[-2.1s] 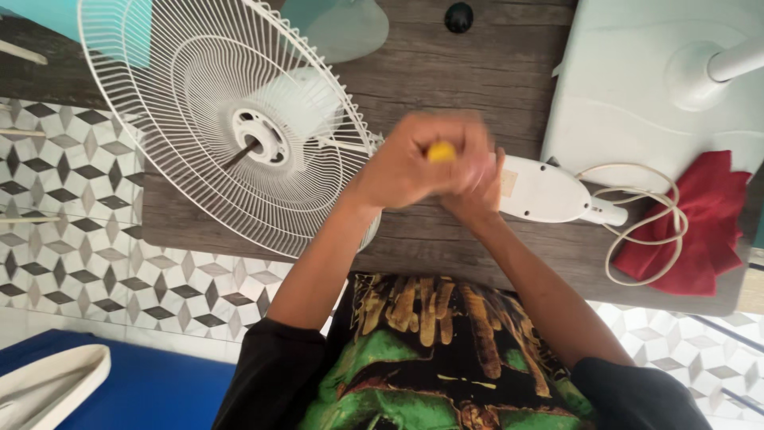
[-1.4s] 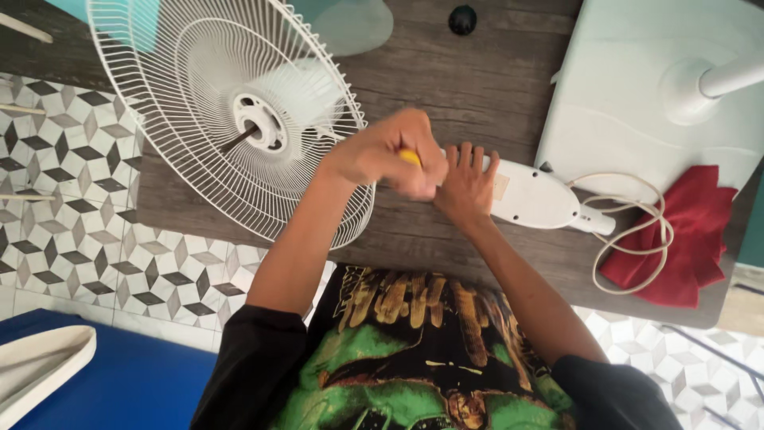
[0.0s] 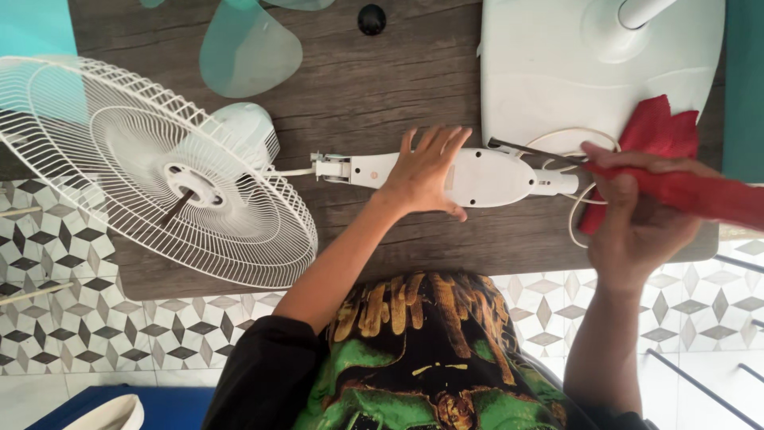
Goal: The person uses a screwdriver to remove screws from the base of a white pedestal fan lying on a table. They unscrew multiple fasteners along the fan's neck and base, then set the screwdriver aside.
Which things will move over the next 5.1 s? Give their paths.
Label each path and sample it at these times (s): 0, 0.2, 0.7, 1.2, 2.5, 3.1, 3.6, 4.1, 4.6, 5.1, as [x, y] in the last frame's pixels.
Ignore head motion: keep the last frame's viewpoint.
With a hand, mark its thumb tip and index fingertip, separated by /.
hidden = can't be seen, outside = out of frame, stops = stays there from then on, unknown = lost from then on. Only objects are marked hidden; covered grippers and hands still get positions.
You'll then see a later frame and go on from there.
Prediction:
red screwdriver with yellow cap: [651, 183] [646, 192] [609, 199] [572, 205] [580, 219] [590, 199] [585, 197] [582, 235] [582, 234] [548, 195]
left hand: [460, 223]/[464, 131] [450, 215]/[458, 145] [446, 208]/[456, 148] stops
right hand: [621, 169]/[653, 167] [607, 175]/[639, 173] [571, 186]/[600, 184] [539, 196]/[559, 185] [541, 210]/[558, 199] [546, 191]/[562, 182] [538, 167]/[557, 168] [545, 194]/[554, 207] [542, 195]/[552, 203] [511, 196]/[520, 178]

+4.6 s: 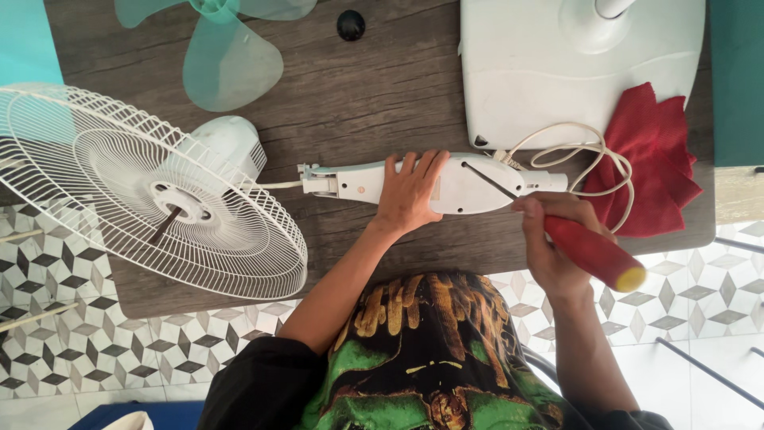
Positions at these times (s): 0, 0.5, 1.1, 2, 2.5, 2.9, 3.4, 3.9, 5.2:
red screwdriver with yellow cap: [569, 238] [532, 200] [540, 190] [523, 182] [560, 180] [569, 189] [552, 205] [541, 220] [668, 249]
left hand: [439, 213]/[445, 153] [438, 213]/[444, 154] [441, 211]/[445, 151] [440, 208]/[442, 146] [439, 208]/[442, 143] [445, 209]/[445, 148] [443, 207]/[444, 150] [443, 208]/[444, 151] [498, 198]/[520, 149]
right hand: [528, 200]/[538, 207] [496, 203]/[503, 184] [501, 181]/[514, 172] [547, 205]/[536, 166] [538, 179]/[606, 181] [558, 167]/[611, 197] [553, 221]/[551, 192] [520, 205]/[576, 217] [649, 244]/[670, 244]

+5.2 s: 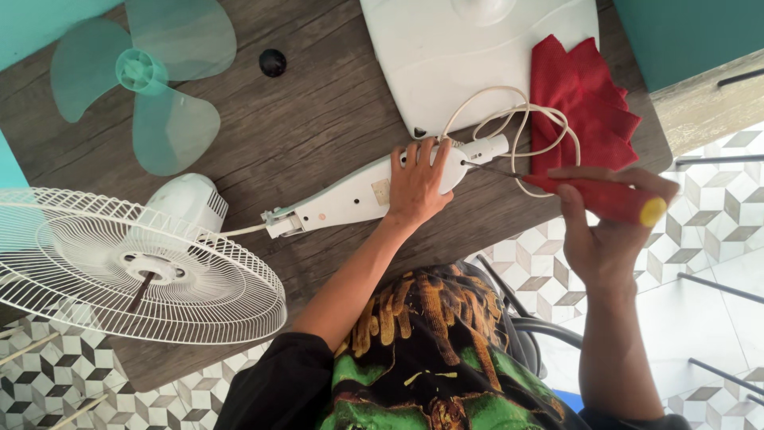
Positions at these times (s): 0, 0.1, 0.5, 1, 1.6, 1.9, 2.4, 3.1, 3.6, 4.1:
red screwdriver with yellow cap: [575, 191] [564, 193] [561, 198] [561, 194] [552, 177] [549, 177] [556, 167] [575, 175] [504, 222] [451, 243]
left hand: [448, 190]/[447, 140] [448, 190]/[446, 141] [447, 189]/[444, 140] [450, 191]/[448, 142] [449, 192]/[449, 142] [449, 192]/[448, 142] [450, 191]/[449, 141] [429, 217]/[414, 145] [387, 207]/[360, 162] [389, 208]/[360, 161]
right hand: [564, 192]/[570, 186] [544, 197]/[583, 179] [546, 188]/[573, 179] [540, 208]/[550, 176] [525, 202]/[535, 162] [521, 183]/[535, 166] [523, 194]/[545, 143] [555, 163]/[593, 160] [504, 223]/[531, 206] [439, 251]/[450, 223]

